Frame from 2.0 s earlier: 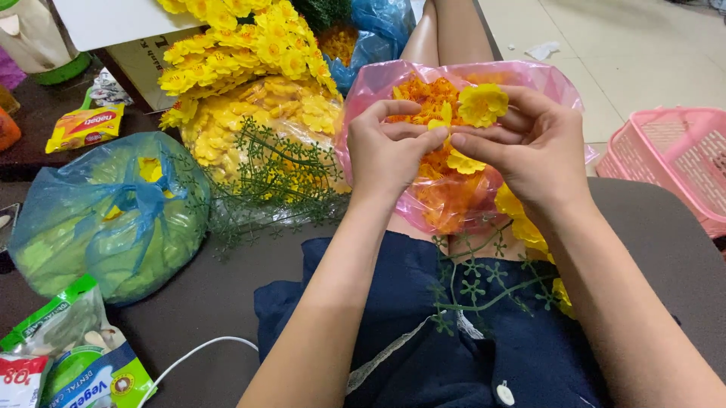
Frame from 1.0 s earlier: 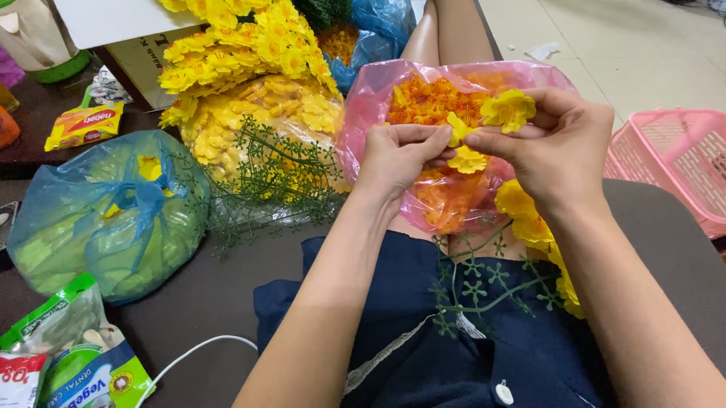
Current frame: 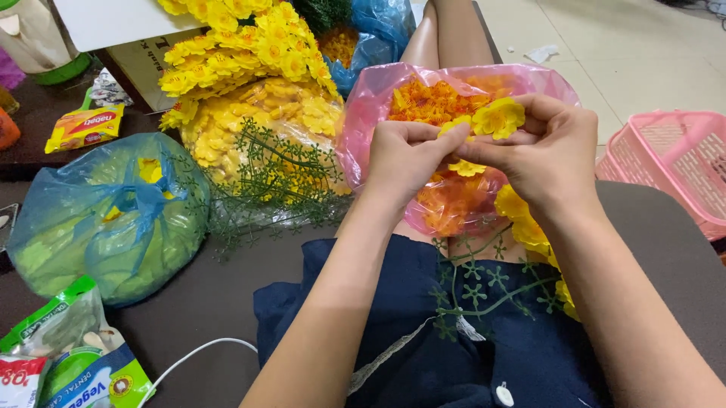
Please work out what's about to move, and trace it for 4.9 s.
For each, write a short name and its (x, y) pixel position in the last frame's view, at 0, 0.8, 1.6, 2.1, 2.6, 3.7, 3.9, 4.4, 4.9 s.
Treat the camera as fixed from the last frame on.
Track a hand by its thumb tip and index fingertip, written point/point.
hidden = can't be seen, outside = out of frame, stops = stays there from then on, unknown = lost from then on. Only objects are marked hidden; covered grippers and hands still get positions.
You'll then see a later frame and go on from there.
green plastic sprig with yellow blossoms: (526, 253) (526, 253) (526, 253) (526, 253) (526, 253) (526, 253) (526, 253) (533, 248) (533, 226)
yellow fabric flower head: (499, 117) (532, 105) (530, 114) (513, 103) (463, 126) (474, 120) (477, 116) (537, 111) (501, 144)
yellow fabric petal layer: (456, 127) (467, 137) (482, 134) (437, 120) (443, 117) (465, 122) (468, 121) hidden hidden
left hand: (466, 127)/(465, 151) (451, 151)/(452, 147) (480, 135)/(488, 126) (439, 117)/(429, 112) (436, 114)/(436, 106) (457, 120)/(461, 109) (450, 111)/(459, 102) (496, 216)/(458, 213) (482, 175)/(472, 170)
right hand: (455, 140)/(482, 117) (483, 119)/(520, 105) (492, 127)/(514, 108) (494, 103)/(490, 98) (446, 146)/(468, 130) (462, 124)/(480, 117) (464, 125)/(479, 92) (525, 120)/(534, 105) (497, 161)/(493, 138)

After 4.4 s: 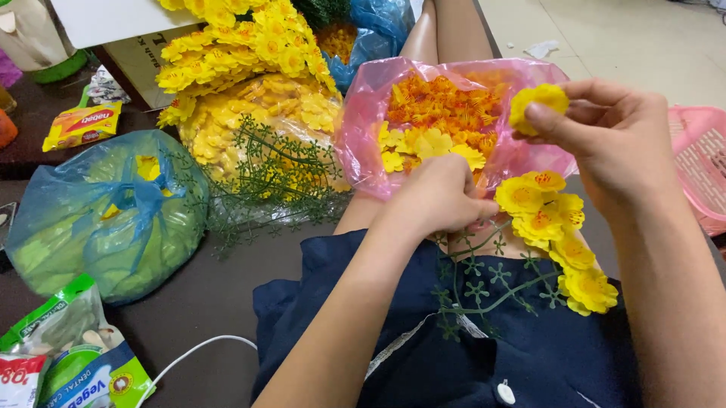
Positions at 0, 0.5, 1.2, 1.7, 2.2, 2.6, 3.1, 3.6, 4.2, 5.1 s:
green plastic sprig with yellow blossoms: (533, 244) (533, 221) (528, 218) (528, 217) (526, 218) (526, 219) (525, 221) (526, 223) (525, 221) (541, 217)
yellow fabric flower head: (538, 107) (501, 140) (478, 164) (477, 161) (475, 162) (478, 164) (474, 162) (476, 164) (474, 164) (488, 154)
left hand: (497, 212)/(458, 209) (482, 172)/(472, 166) (465, 157)/(474, 149) (458, 159)/(469, 147) (452, 156)/(464, 148) (460, 153)/(470, 148) (451, 156)/(463, 151) (460, 155)/(466, 148) (450, 161)/(461, 154) (479, 161)/(478, 153)
right hand: (525, 115)/(534, 100) (497, 157)/(493, 134) (478, 167)/(483, 158) (476, 163)/(481, 155) (472, 163)/(481, 158) (471, 165)/(476, 157) (471, 165)/(473, 156) (469, 165)/(479, 159) (468, 166)/(478, 162) (477, 149)/(487, 136)

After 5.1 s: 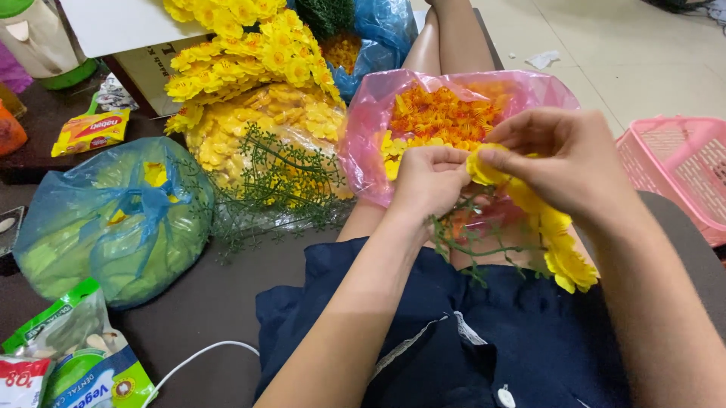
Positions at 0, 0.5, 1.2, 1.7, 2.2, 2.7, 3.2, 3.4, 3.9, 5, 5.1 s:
green plastic sprig with yellow blossoms: (539, 227) (523, 244) stops
yellow fabric flower head: (487, 164) (487, 208) stops
small yellow fabric petal: hidden hidden (410, 148) (410, 148) (410, 148) (410, 148) (415, 126) (439, 135) (454, 140) (464, 136) (470, 137)
small orange flower stamen: hidden hidden hidden (430, 125) (487, 93) (468, 124) (454, 136) (455, 134) (460, 138) hidden hidden
left hand: (478, 171)/(477, 163) (457, 168)/(452, 173) (404, 161)/(405, 153) (405, 161)/(406, 153) (387, 153)/(390, 136) (403, 167)/(391, 145) (404, 128)/(403, 123) (427, 132)/(418, 127) (447, 135)/(440, 132) (445, 140)/(450, 129) (445, 148)/(448, 125)
right hand: (476, 159)/(486, 146) (487, 131)/(488, 124) (445, 123)/(443, 125) (426, 125)/(429, 125) (485, 88)/(505, 90) (464, 123)/(464, 119) (454, 138)/(456, 121) (459, 135)/(458, 129) (461, 134)/(465, 136) (446, 139)/(464, 121) (442, 142)/(456, 126)

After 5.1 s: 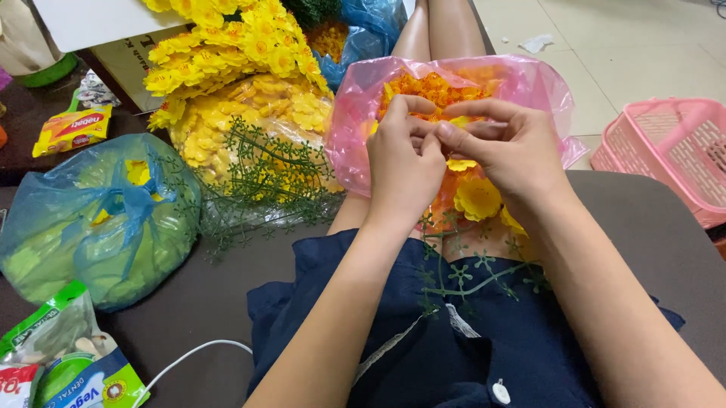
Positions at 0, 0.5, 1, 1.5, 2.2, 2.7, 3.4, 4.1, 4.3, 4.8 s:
yellow fabric petal layer: (423, 145) (423, 145) (427, 146) (419, 125) (438, 121) (448, 118) (517, 104) (480, 113) (470, 115) (469, 121)
yellow fabric petal layer: (461, 162) (461, 162) (461, 162) (461, 162) (461, 162) (461, 162) (461, 162) (436, 125) (430, 124) (439, 127)
small yellow fabric petal: (456, 124) (482, 116) (464, 123) (444, 128) hidden hidden hidden hidden hidden hidden
left hand: (431, 136)/(434, 112) (395, 132)/(400, 120) (439, 163)/(426, 118) (413, 122)/(411, 116) (432, 119)/(430, 110) (442, 122)/(450, 112) (430, 158)/(446, 150) (436, 126)/(425, 125) (434, 125)/(428, 125) (433, 123)/(437, 144)
right hand: (427, 130)/(442, 113) (458, 112)/(466, 105) (466, 115)/(463, 118) (436, 140)/(445, 131) (438, 123)/(448, 123) (447, 117)/(455, 116) (486, 102)/(494, 88) (447, 130)/(464, 98) (434, 149)/(454, 99) (437, 140)/(451, 111)

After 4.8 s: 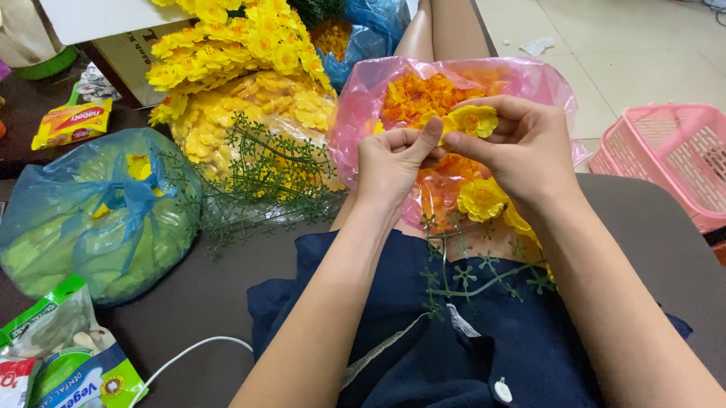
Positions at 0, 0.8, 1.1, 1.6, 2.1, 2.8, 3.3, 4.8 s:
yellow fabric petal layer: (474, 120) (485, 120) (508, 112) (491, 102) (485, 116) (441, 135) (447, 134) (469, 127)
yellow fabric petal layer: (445, 126) (447, 126) (456, 133) (447, 140) (444, 132) (432, 117) (439, 120) (457, 133)
left hand: (438, 122)/(441, 143) (450, 143)/(452, 141) (445, 149)/(447, 151) (428, 145)/(433, 154) (441, 122)/(437, 119) (426, 119)/(422, 114) (436, 123)/(431, 115) (438, 125)/(452, 119)
right hand: (442, 139)/(457, 110) (449, 138)/(464, 114) (471, 125)/(492, 108) (457, 115)/(472, 94) (449, 133)/(464, 106) (429, 149)/(441, 134) (433, 149)/(449, 127) (460, 131)/(467, 122)

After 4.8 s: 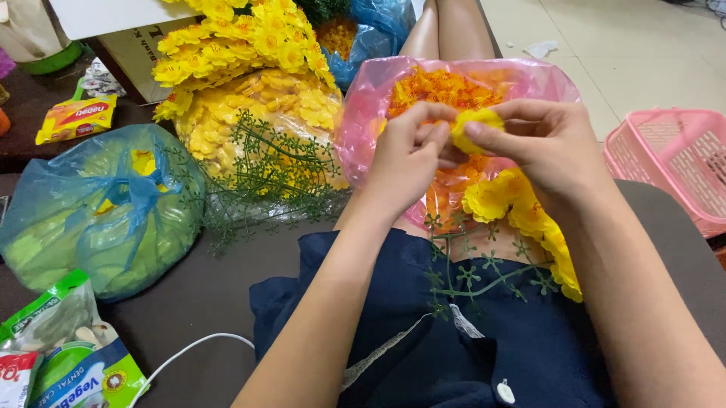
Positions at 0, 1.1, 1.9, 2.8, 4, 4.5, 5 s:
green plastic sprig with yellow blossoms: (522, 230) (487, 165) (464, 145) (485, 133) (490, 133) (499, 106) (455, 115)
yellow fabric flower head: (485, 199) (445, 146) (432, 136) (452, 125) hidden hidden hidden
yellow fabric petal layer: (478, 128) (512, 100) (471, 150) (466, 156) (467, 147) (475, 125) hidden
left hand: (447, 125)/(460, 120) (470, 174)/(455, 150) (449, 166)/(441, 167) (456, 158)/(454, 135) (454, 162)/(454, 143) (462, 130)/(463, 107) (403, 147)/(422, 109)
right hand: (469, 132)/(476, 123) (491, 109)/(505, 97) (460, 150)/(468, 141) (465, 146)/(479, 147) (468, 152)/(477, 152) (517, 102)/(524, 100) (590, 84)/(597, 101)

